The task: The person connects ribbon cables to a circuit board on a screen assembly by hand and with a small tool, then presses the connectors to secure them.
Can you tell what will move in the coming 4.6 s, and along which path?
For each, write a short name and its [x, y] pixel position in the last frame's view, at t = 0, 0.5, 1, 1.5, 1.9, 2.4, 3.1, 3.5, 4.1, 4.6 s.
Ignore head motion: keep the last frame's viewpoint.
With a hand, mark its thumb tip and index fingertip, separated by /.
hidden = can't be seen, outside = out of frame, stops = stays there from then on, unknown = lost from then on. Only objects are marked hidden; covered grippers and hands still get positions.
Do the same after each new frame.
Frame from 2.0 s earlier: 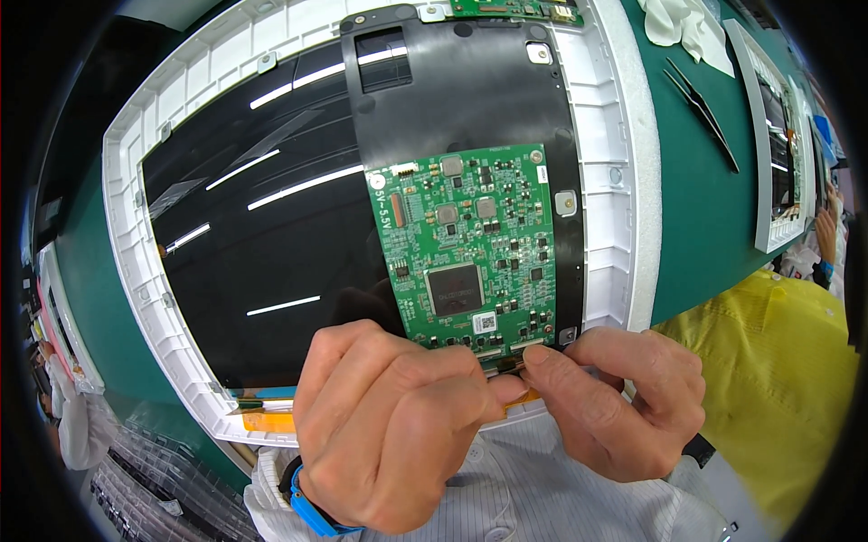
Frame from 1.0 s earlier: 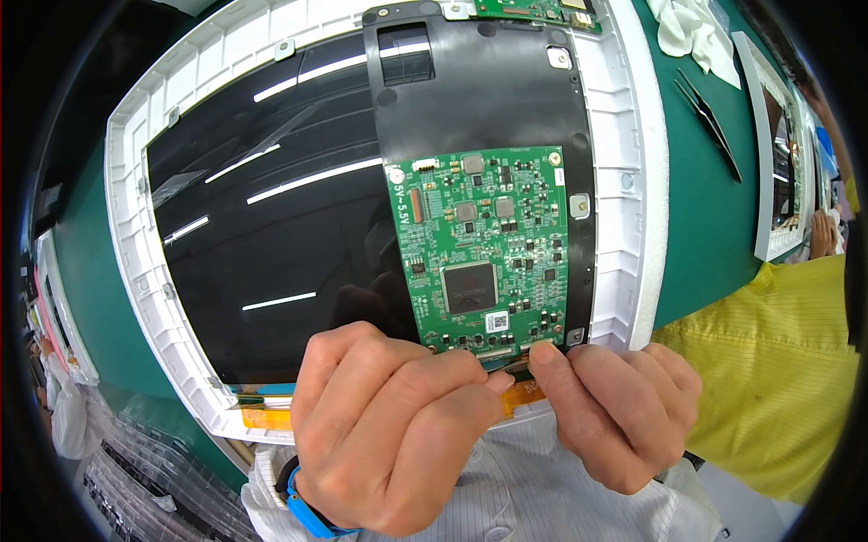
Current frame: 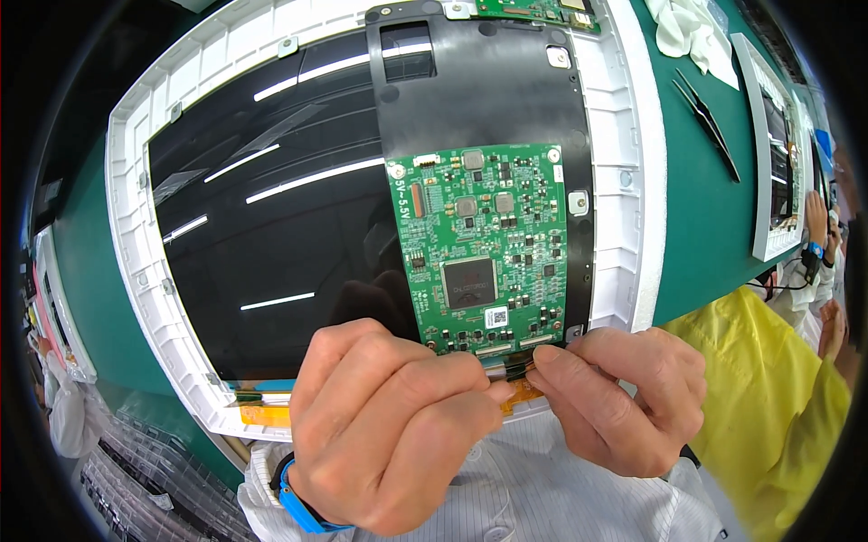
orange ribbon cable: [521, 366] [522, 368] [525, 371] [527, 369] [526, 366] [534, 354] [535, 356] [540, 353] [532, 360] [530, 352]
left hand: [498, 389]/[475, 409] [502, 392]/[475, 410] [506, 389]/[472, 415] [508, 375]/[480, 401] [501, 371]/[476, 392] [502, 375]/[490, 375] [486, 395]/[511, 359] [491, 388]/[520, 356] [491, 393]/[510, 369] [486, 383]/[508, 358]
right hand: [557, 380]/[550, 344] [558, 378]/[548, 346] [558, 381]/[553, 345] [557, 370]/[549, 348] [557, 367]/[547, 342] [552, 369]/[553, 353] [536, 361]/[568, 346] [544, 349]/[574, 333] [555, 366]/[562, 345] [562, 385]/[563, 335]

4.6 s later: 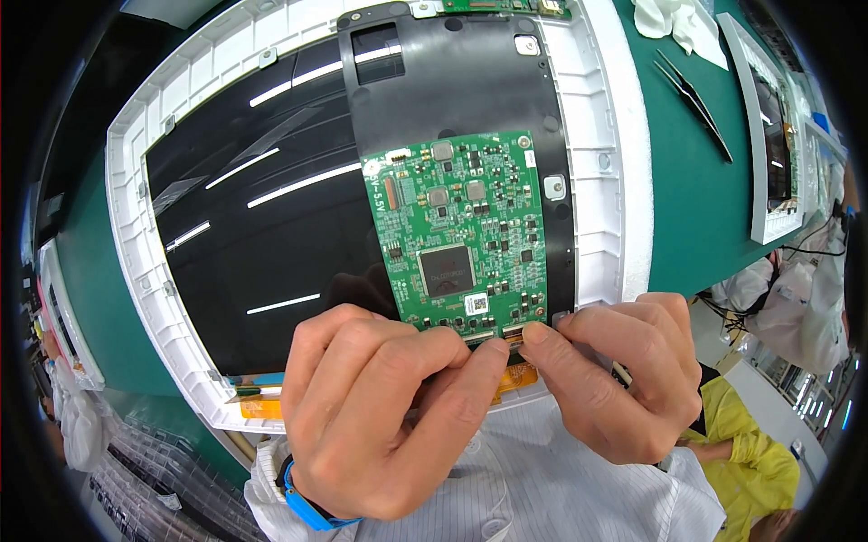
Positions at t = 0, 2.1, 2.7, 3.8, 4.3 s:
black tweezers: [697, 104] [563, 367] [544, 358] [552, 368] [551, 365]
orange ribbon cable: [515, 344] [474, 372] [435, 371] [474, 364] [477, 363]
left hand: [474, 376]/[491, 350] [438, 383]/[430, 370] [411, 366]/[400, 364] [431, 383]/[438, 372] [429, 397]/[444, 362]
right hand: [551, 377]/[546, 327] [580, 342]/[567, 355] [528, 381]/[533, 367] [563, 361]/[563, 366] [565, 358]/[566, 359]

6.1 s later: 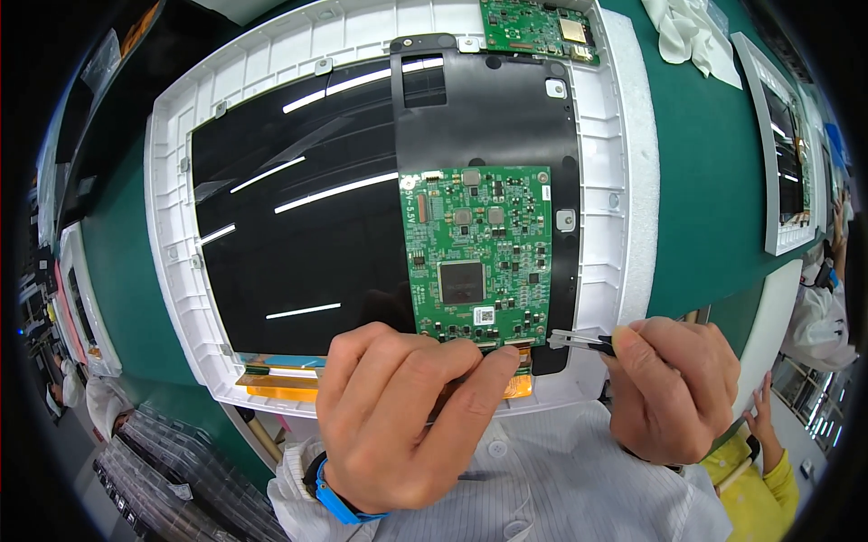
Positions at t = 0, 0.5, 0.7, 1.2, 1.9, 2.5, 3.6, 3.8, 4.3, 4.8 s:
black tweezers: [606, 344] [578, 357] [579, 361] [582, 355] [584, 355] [581, 356] [601, 343] [701, 220] [695, 181] [695, 181]
left hand: [481, 384]/[498, 353] [500, 363]/[484, 359] [500, 362]/[484, 358] [502, 365]/[482, 362] [502, 363]/[488, 352] [502, 363]/[486, 354] [498, 358]/[487, 355] [500, 356]/[489, 351] [496, 352]/[488, 353] [503, 355]/[491, 354]
right hand: [610, 347]/[610, 336] [592, 367]/[593, 354] [592, 367]/[591, 360] [594, 362]/[595, 354] [595, 363]/[597, 352] [595, 360]/[595, 354] [612, 351]/[609, 337] [698, 250]/[705, 220] [546, 380]/[550, 347] [540, 362]/[545, 339]

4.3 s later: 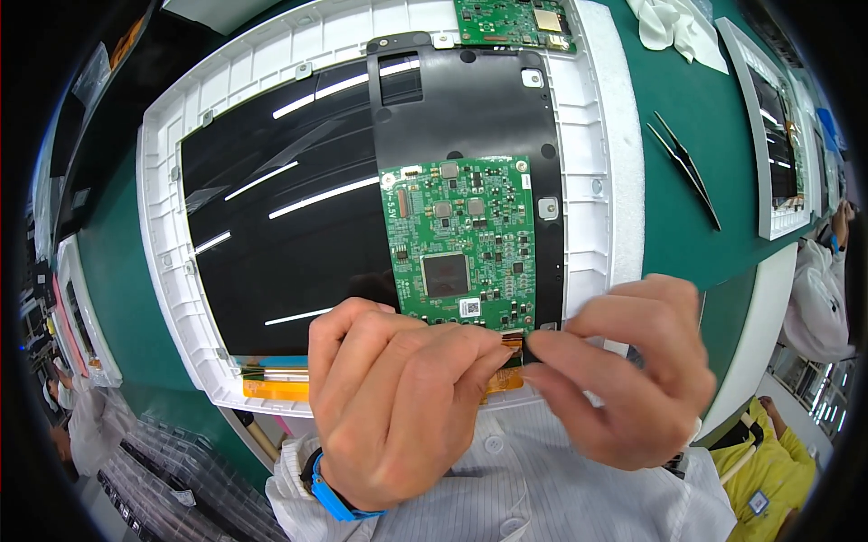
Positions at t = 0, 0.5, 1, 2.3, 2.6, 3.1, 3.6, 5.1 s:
left hand: [490, 345]/[481, 345] [497, 348]/[484, 345] [494, 362]/[476, 355] [461, 356]/[459, 369] [466, 360]/[461, 369] [468, 359]/[463, 369] [470, 359]/[473, 367] [478, 354]/[479, 363]
right hand: [542, 373]/[543, 338] [536, 355]/[539, 331] [540, 367]/[534, 341] [547, 369]/[535, 331] [549, 370]/[539, 331] [544, 375]/[540, 335] stops

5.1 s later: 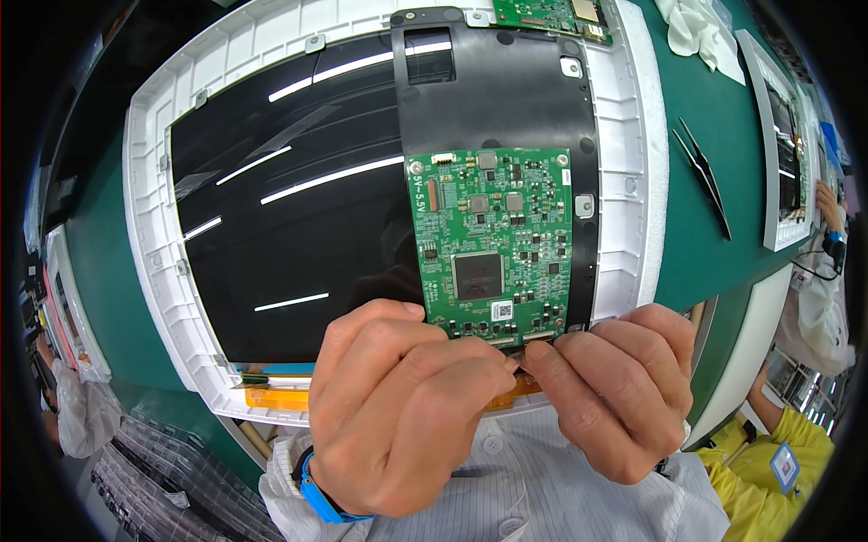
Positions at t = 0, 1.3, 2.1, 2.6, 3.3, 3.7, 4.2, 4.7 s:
orange ribbon cable: [521, 358] [530, 349] [531, 351] [535, 347] [522, 357] stops
left hand: [487, 360]/[494, 373] [494, 357]/[494, 375] [489, 358]/[496, 381] [491, 362]/[499, 386] [482, 372]/[471, 397] [464, 367]/[453, 394] [468, 365]/[457, 389] [479, 377]/[452, 397]
right hand: [548, 381]/[547, 348] [532, 360]/[563, 336] [536, 357]/[574, 335] [537, 358]/[568, 333] [542, 372]/[554, 348] [542, 372]/[550, 350] [540, 371]/[548, 344] [535, 374]/[545, 343]

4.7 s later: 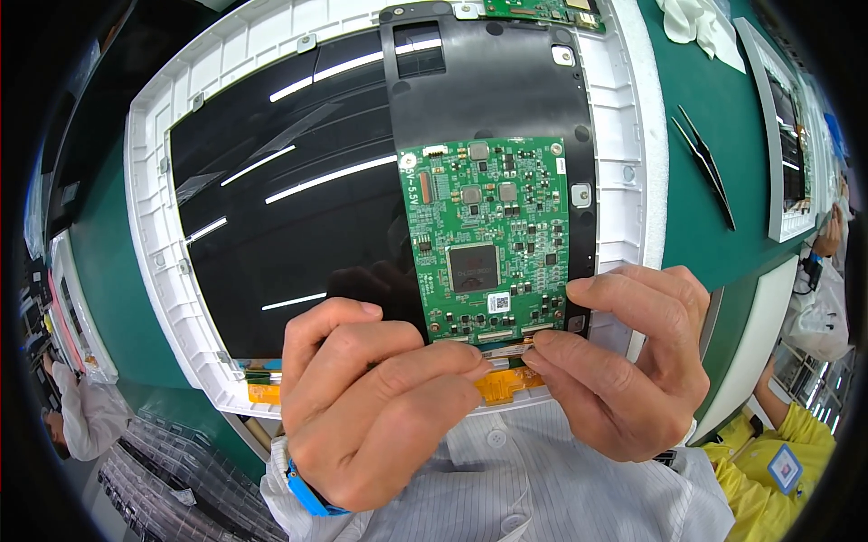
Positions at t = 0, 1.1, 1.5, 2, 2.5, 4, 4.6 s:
left hand: [479, 371]/[451, 390] [480, 364]/[449, 395] [473, 357]/[450, 389] [473, 357]/[450, 390] [473, 357]/[447, 393] [473, 354]/[451, 393] [458, 352]/[469, 365]
right hand: [537, 367]/[545, 335] [534, 356]/[566, 326] unknown

